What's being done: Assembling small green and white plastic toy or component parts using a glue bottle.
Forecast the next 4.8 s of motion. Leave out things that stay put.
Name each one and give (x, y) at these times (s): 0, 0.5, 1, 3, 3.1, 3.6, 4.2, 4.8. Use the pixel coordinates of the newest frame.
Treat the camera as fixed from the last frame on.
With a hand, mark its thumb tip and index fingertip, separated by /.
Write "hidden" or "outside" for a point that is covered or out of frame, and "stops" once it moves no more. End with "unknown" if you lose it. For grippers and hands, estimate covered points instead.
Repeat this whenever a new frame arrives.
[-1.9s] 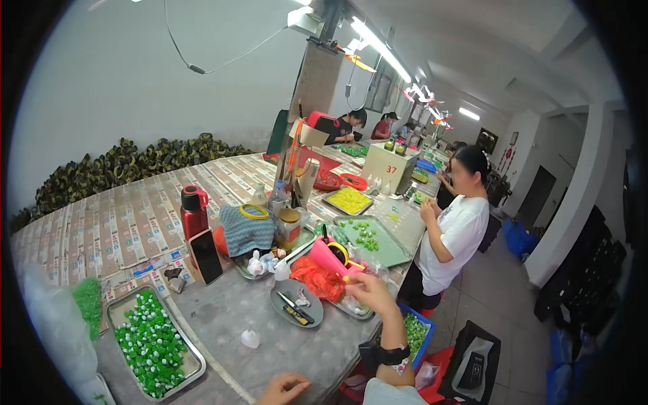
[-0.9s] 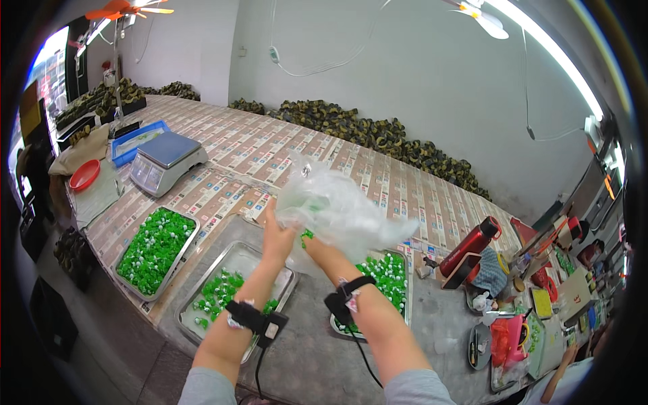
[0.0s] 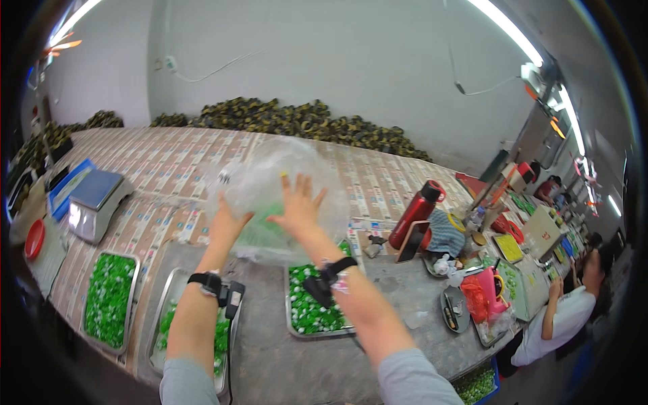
clear plastic bag of green parts: (275, 202) (262, 221) (237, 222) (247, 227) stops
left hand: (250, 217)/(224, 193) (217, 214)/(226, 219) (174, 241)/(171, 233) (236, 248)/(229, 233) (237, 242)/(231, 233) (231, 226)/(231, 230) (237, 216)/(241, 216) (240, 222)/(243, 220)
right hand: (272, 219)/(287, 175) (260, 227)/(272, 211) (286, 188)/(281, 189) (261, 230)/(261, 224) (267, 221)/(266, 217) (257, 216)/(260, 219) (263, 214)/(255, 214) (263, 219)/(255, 218)

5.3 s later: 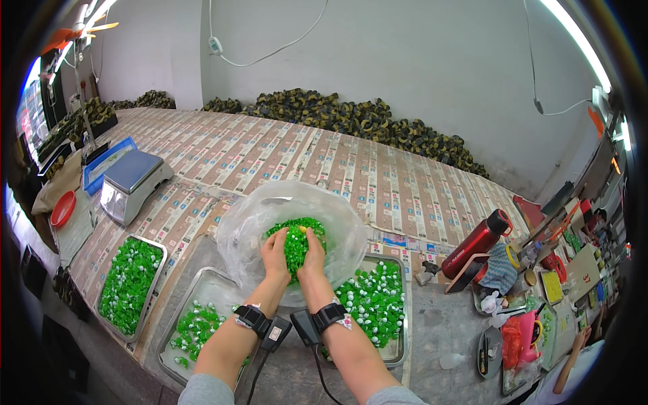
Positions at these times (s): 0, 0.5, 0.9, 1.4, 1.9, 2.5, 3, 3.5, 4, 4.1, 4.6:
handful of small green parts: (295, 249) (293, 270) (289, 356) (294, 385) (297, 391) (291, 391) (293, 385) (294, 380) (299, 378) stops
left hand: (284, 232)/(287, 229) (275, 250)/(280, 246) (269, 333)/(276, 328) (271, 366)/(276, 360) (277, 373)/(280, 364) (264, 373)/(269, 357) (251, 366)/(258, 350) (293, 404)/(280, 365) (296, 395)/(292, 359) (295, 393)/(291, 357) (288, 382)/(274, 346)
right hand: (311, 230)/(302, 228) (311, 246)/(300, 242) (307, 327)/(296, 323) (304, 357)/(293, 357) (299, 367)/(294, 363) (311, 389)/(309, 374) outside/(276, 397) outside/(287, 394) outside/(301, 388) outside/(304, 389) outside/(318, 380)

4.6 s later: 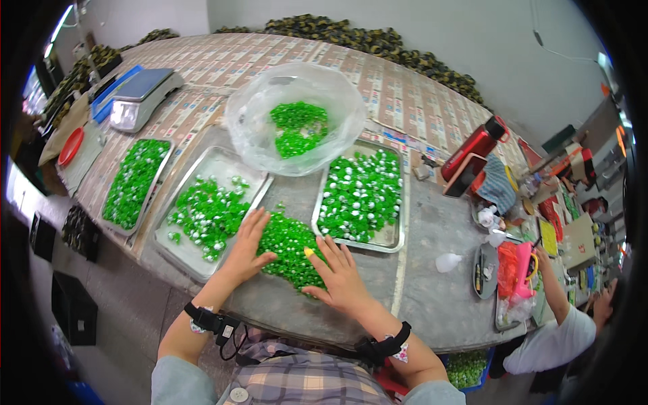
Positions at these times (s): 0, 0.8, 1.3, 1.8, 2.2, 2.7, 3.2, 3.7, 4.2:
clear plastic bag of green parts: (296, 119) (292, 109) (296, 99) (300, 111) stops
left hand: (279, 259)/(268, 217) (288, 242)/(277, 213) unknown
right hand: (307, 288)/(310, 254) (299, 163)/(301, 157) (303, 126)/(307, 123) (333, 285)/(333, 264) (315, 270)/(326, 248) (310, 272)/(319, 246) (356, 261)/(356, 247) (346, 275)/(348, 269) (357, 281)/(360, 274)

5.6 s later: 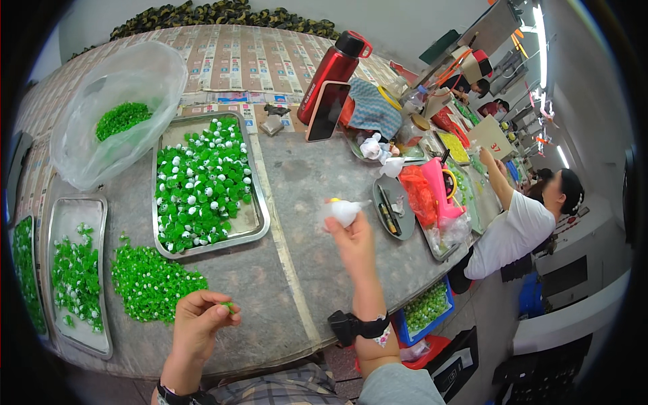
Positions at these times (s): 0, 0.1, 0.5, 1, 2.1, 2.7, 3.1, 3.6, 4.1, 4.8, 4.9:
white glue bottle: (344, 212) (315, 213) (266, 247) (283, 271) (274, 285) (284, 281) (285, 284) (335, 214) (327, 214) stops
small green plastic part: (230, 308) (224, 306) (203, 299) (220, 293) hidden (222, 292) (217, 294) (209, 292) stops
left hand: (225, 307)/(223, 300) (220, 303)/(218, 298) (198, 298)/(198, 291) (212, 296)/(213, 289) unknown
right hand: (327, 219)/(332, 207) (302, 223)/(306, 205) (256, 266)/(260, 237) (281, 290)/(301, 247) (270, 303)/(290, 268) (280, 297)/(302, 264) (282, 302)/(300, 269) (338, 218)/(342, 206) (349, 203)/(365, 186) (259, 204)/(258, 198) (272, 206)/(272, 200)

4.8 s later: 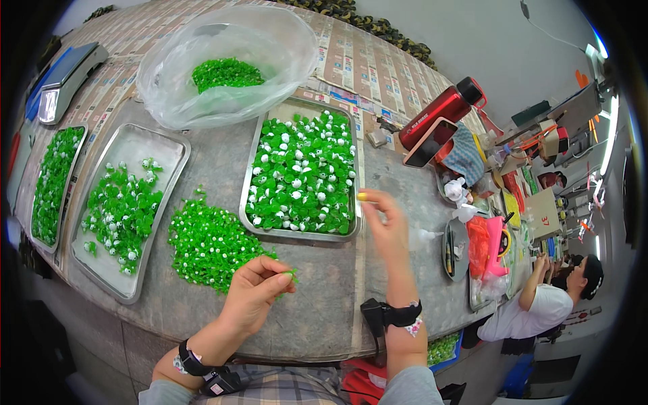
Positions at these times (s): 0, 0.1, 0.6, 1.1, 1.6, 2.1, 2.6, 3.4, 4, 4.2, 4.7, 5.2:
small green plastic part: (292, 274) (293, 274) (297, 276) (297, 279) (297, 282) (300, 286) (296, 276) (302, 282) (220, 245) hidden hidden hidden
green and white toy head: hidden hidden (345, 214) (346, 216) (326, 260) (307, 279) (316, 276) (308, 281) (226, 242) hidden hidden hidden
right hand: (359, 210)/(359, 204) (370, 215)/(370, 209) (345, 220)/(350, 213) (349, 219)/(353, 213) (333, 265)/(333, 251) (316, 285)/(314, 264) (318, 282)/(316, 269) (313, 284)/(304, 268) (318, 271)/(313, 246) (308, 269)/(306, 260) (292, 291)/(294, 282) (305, 288)/(310, 281)

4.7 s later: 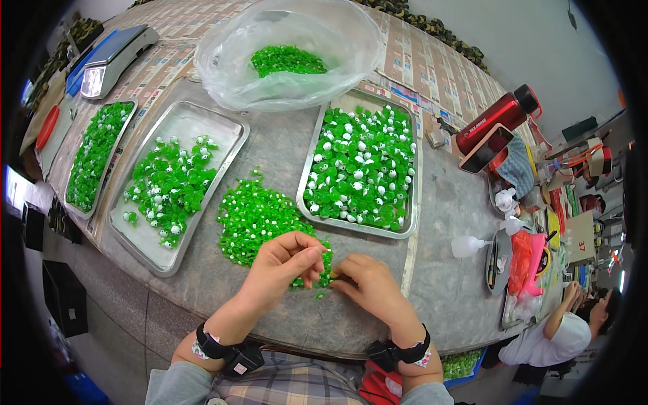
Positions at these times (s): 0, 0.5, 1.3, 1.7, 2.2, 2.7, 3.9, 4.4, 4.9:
small green plastic part: hidden (349, 275) (349, 274) (324, 259) hidden hidden hidden hidden hidden
left hand: (315, 251)/(321, 252) (323, 259)/(329, 256) (340, 279)/(346, 267) (322, 259)/(325, 256) (272, 267)/(273, 261) (225, 391)/(230, 394) (244, 396)/(247, 396) (209, 384)/(212, 381) (175, 379)/(179, 375)
right hand: (338, 283)/(342, 274) (352, 282)/(358, 275) (356, 275)/(357, 265) (415, 252)/(420, 245) (478, 248)/(490, 239) (493, 252)/(496, 239) (499, 242)/(493, 239) unknown

